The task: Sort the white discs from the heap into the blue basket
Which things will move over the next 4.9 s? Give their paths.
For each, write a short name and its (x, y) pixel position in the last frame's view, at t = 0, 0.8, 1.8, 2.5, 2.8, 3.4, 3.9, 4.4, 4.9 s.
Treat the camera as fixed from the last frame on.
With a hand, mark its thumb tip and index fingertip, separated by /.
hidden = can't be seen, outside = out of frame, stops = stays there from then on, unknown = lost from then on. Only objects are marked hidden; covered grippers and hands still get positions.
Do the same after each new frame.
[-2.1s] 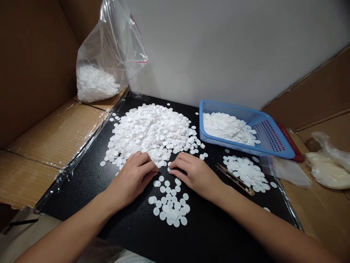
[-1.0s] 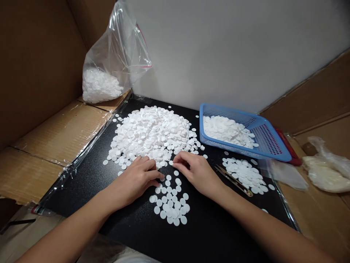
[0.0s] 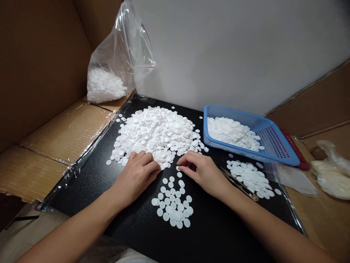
left hand: (158, 168)/(158, 172) (159, 174)/(159, 180) (159, 181)/(157, 182) (162, 171)/(158, 175) (162, 173)/(160, 176) (154, 174)/(157, 177) (155, 169)/(155, 170) (158, 168)/(155, 170) (159, 170)/(156, 172)
right hand: (180, 166)/(179, 167) (186, 164)/(186, 167) (169, 167)/(166, 169) (171, 170)/(172, 170) (172, 181)/(171, 178) (167, 168)/(166, 170) (167, 168)/(165, 172) (175, 168)/(175, 172) (170, 175)/(172, 175)

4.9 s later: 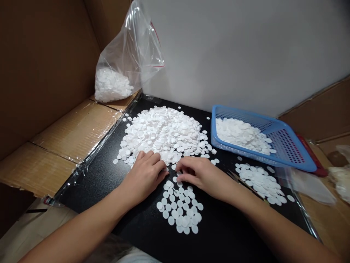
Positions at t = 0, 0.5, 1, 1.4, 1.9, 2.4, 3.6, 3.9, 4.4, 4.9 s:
left hand: (166, 170)/(162, 172) (165, 172)/(163, 177) (161, 168)/(161, 171) (166, 169)/(163, 173) (157, 163)/(159, 168) (162, 176)/(164, 171) (162, 170)/(159, 175) (161, 171)/(163, 173) (166, 183)/(162, 178) (165, 173)/(164, 176)
right hand: (176, 176)/(179, 176) (180, 169)/(180, 174) (182, 171)/(182, 173) (186, 171)/(187, 175) (182, 173)/(177, 177) (175, 179)/(176, 181) (239, 181)/(259, 191) (208, 167)/(203, 170) (177, 181)/(177, 180) (175, 162)/(175, 167)

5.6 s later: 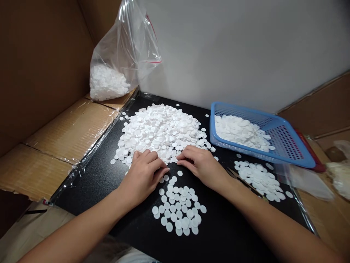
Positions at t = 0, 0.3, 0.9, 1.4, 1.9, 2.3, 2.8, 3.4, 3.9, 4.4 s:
left hand: (166, 167)/(164, 171) (163, 167)/(164, 169) (160, 187)/(174, 185) (157, 177)/(164, 175) (164, 174)/(163, 179) (158, 170)/(163, 171) (156, 174)/(166, 178) (170, 188)/(172, 188) (143, 163)/(146, 165) (141, 160)/(142, 161)
right hand: (178, 160)/(178, 163) (176, 165)/(180, 171) (176, 172)/(180, 172) (179, 165)/(182, 170) (179, 162)/(182, 168) (178, 167)/(180, 170) (180, 165)/(183, 170) (183, 172)/(183, 177) (172, 179)/(175, 186) (182, 161)/(179, 167)

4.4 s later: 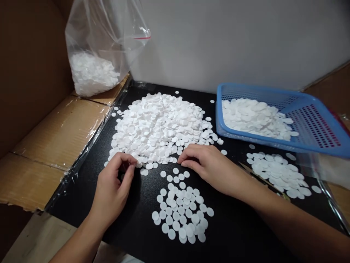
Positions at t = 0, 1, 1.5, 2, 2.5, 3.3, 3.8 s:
left hand: (134, 164)/(135, 164) (145, 175)/(154, 177) (164, 197)/(179, 201) (155, 172)/(166, 164) (156, 176)/(160, 173) (147, 171)/(151, 171) (150, 172)/(157, 172)
right hand: (182, 160)/(179, 166) (189, 170)/(188, 176) (185, 177)/(182, 189) (177, 172)/(178, 173) (168, 172)/(169, 172) (173, 174)/(174, 179) (174, 168)/(169, 173)

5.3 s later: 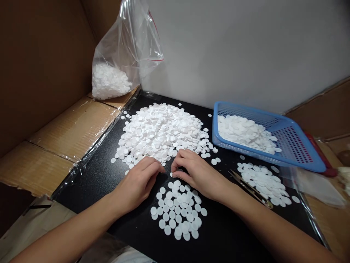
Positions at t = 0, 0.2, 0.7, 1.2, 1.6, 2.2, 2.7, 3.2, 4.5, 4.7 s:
white disc: hidden hidden hidden hidden hidden hidden hidden (193, 168) (199, 165) (200, 164)
left hand: (156, 172)/(165, 174) (165, 181)/(175, 178) (183, 218)/(191, 178) (170, 214)/(178, 201) (162, 181)/(169, 175) (164, 168)/(169, 166) (157, 171)/(162, 175) (188, 180)/(184, 169) (210, 166)/(206, 166) (208, 163)/(199, 164)
right hand: (173, 173)/(173, 175) (179, 171)/(180, 173) (245, 163)/(239, 164) (170, 164)/(163, 165) (188, 168)/(188, 171) (185, 174)/(186, 178) (186, 166)/(184, 170) (193, 168)/(195, 171) (270, 164)/(256, 151) (262, 168)/(246, 149)

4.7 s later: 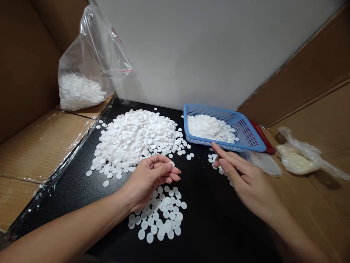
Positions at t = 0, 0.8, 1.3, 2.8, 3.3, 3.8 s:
metal thread snips: hidden (195, 184) (194, 186) (219, 169) (217, 182) (217, 182)
white disc: (172, 164) (178, 174) (180, 178) hidden hidden hidden
left hand: (177, 162)/(172, 165) (185, 173)/(183, 173) (188, 177)/(186, 179) (132, 171)/(135, 172) (132, 198)/(134, 202) (131, 184)/(136, 185)
right hand: (219, 159)/(209, 145) (194, 182)/(181, 164) (195, 183)/(182, 167) (212, 167)/(215, 166) (165, 175)/(160, 177) (156, 175)/(156, 178)

